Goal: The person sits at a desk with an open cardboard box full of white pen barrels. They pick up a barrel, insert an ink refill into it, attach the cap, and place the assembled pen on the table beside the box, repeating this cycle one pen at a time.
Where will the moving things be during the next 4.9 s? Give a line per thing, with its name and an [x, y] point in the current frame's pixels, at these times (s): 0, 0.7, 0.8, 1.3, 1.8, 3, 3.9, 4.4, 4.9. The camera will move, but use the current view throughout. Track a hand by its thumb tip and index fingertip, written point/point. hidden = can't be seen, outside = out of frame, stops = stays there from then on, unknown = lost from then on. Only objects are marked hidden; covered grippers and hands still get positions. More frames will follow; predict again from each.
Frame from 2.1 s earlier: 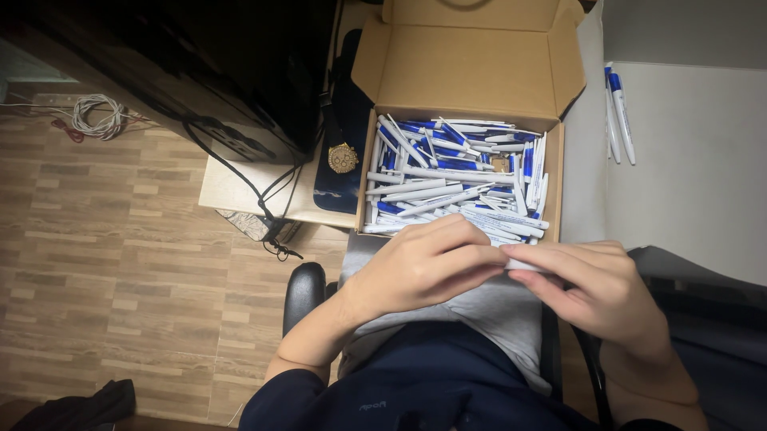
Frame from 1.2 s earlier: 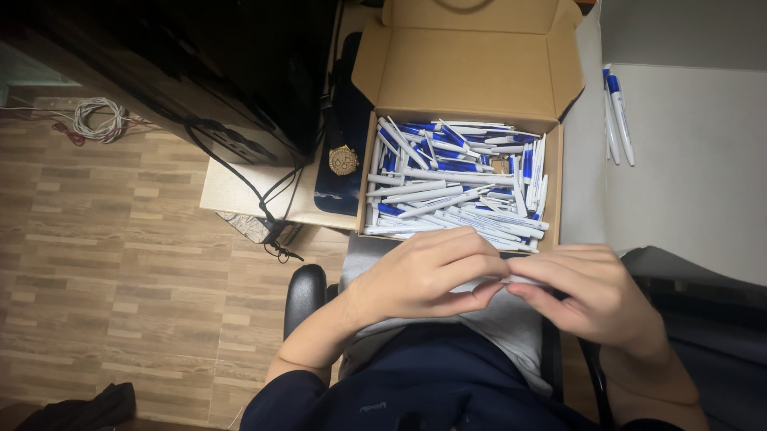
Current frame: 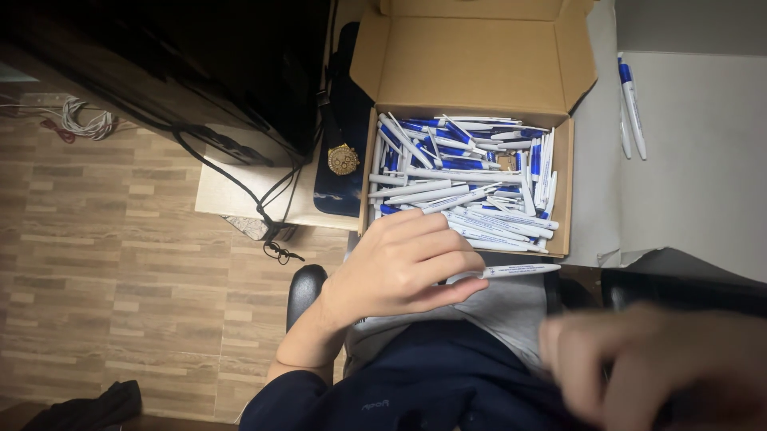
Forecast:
white pen barrel: [519, 271] [511, 279] [512, 277] [510, 279] [510, 284] [513, 296] hidden hidden hidden
thin white ink refill: [464, 277] [458, 284] [459, 283] hidden hidden [461, 294] hidden hidden hidden
left hand: [493, 279]/[472, 265] [488, 278]/[468, 267] [490, 280]/[470, 269] [490, 286]/[473, 273] [491, 289]/[477, 276] [488, 297]/[475, 286] [492, 292]/[489, 293] [458, 316]/[453, 305] [464, 301]/[459, 292]
right hand: outside [527, 154]/[527, 160] [529, 151]/[538, 166] [510, 155]/[541, 160] [512, 152]/[539, 156] [569, 228]/[566, 237] [445, 322]/[436, 323] [501, 269]/[493, 270] [518, 257]/[520, 264]

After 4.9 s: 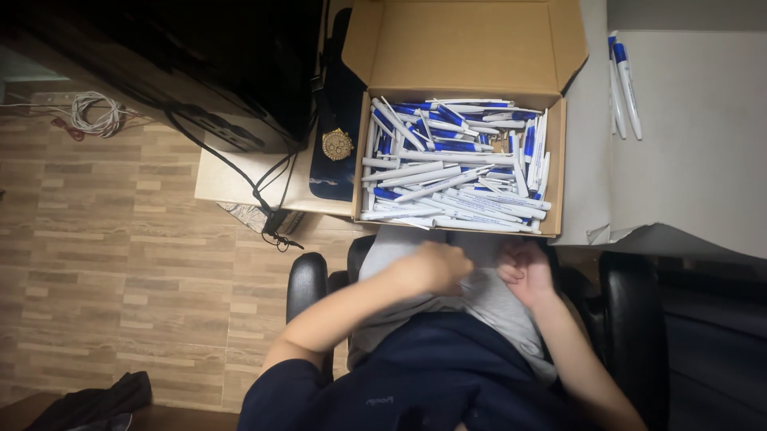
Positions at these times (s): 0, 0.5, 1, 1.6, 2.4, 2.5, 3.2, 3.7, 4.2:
left hand: [461, 289]/[455, 280] [512, 286]/[511, 266] [513, 279]/[508, 273] [493, 262]/[489, 263] [409, 197]/[408, 208] [408, 201]/[394, 217] [440, 251]/[444, 245] [446, 247]/[446, 243] [445, 264]/[447, 262]
right hand: [516, 245]/[517, 253] [541, 250]/[541, 259] [544, 253]/[544, 262] [536, 252]/[537, 261] [533, 315]/[531, 323] [538, 308]/[536, 318] [552, 342]/[552, 355] [586, 272]/[564, 262] [559, 197]/[535, 188]

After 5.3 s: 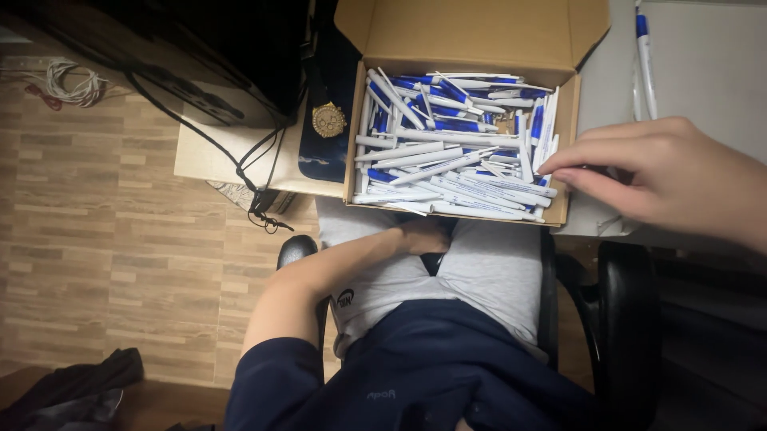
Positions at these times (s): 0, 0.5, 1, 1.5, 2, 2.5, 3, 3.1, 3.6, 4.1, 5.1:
left hand: [436, 246]/[439, 249] [437, 245]/[441, 246] [433, 254]/[446, 252] [432, 259]/[435, 259] [430, 231]/[430, 228] [436, 246]/[438, 233] [457, 248]/[451, 207] [456, 245]/[449, 213] [443, 240]/[451, 241] [428, 242]/[435, 242] [441, 207]/[371, 237]
right hand: [567, 185]/[543, 179] [560, 175]/[539, 166] [559, 171]/[542, 164] [559, 171]/[540, 165] [561, 162]/[546, 160] [550, 149]/[539, 150] [566, 163]/[546, 157] [562, 165]/[546, 158] [564, 166]/[542, 155] [577, 152]/[541, 163] [575, 168]/[566, 145]

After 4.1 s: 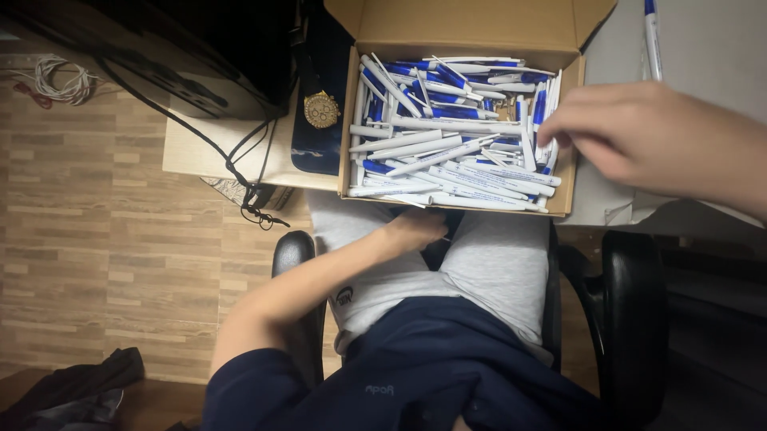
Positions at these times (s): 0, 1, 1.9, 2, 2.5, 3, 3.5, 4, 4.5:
white pen barrel: hidden [474, 177] [602, 150] [585, 182] [624, 167] [595, 179] [585, 186] [566, 193] [552, 201]
thin white ink refill: hidden hidden [495, 151] [505, 166] [543, 184] [518, 169] [507, 180] [507, 186] [494, 193]
left hand: [428, 235]/[435, 235] [439, 196]/[368, 228] [466, 170]/[395, 193] [480, 171]/[412, 203] [399, 147]/[412, 185] [487, 159]/[492, 129] [496, 164]/[490, 159] [498, 178]/[488, 173] [495, 203]/[492, 190]
right hand: [578, 138]/[541, 150] [577, 153]/[568, 130] [555, 166]/[516, 150] [511, 175]/[495, 162] [546, 156]/[527, 172] [532, 170]/[517, 183] [517, 185]/[506, 191] [508, 187]/[495, 194] [498, 201]/[489, 212]

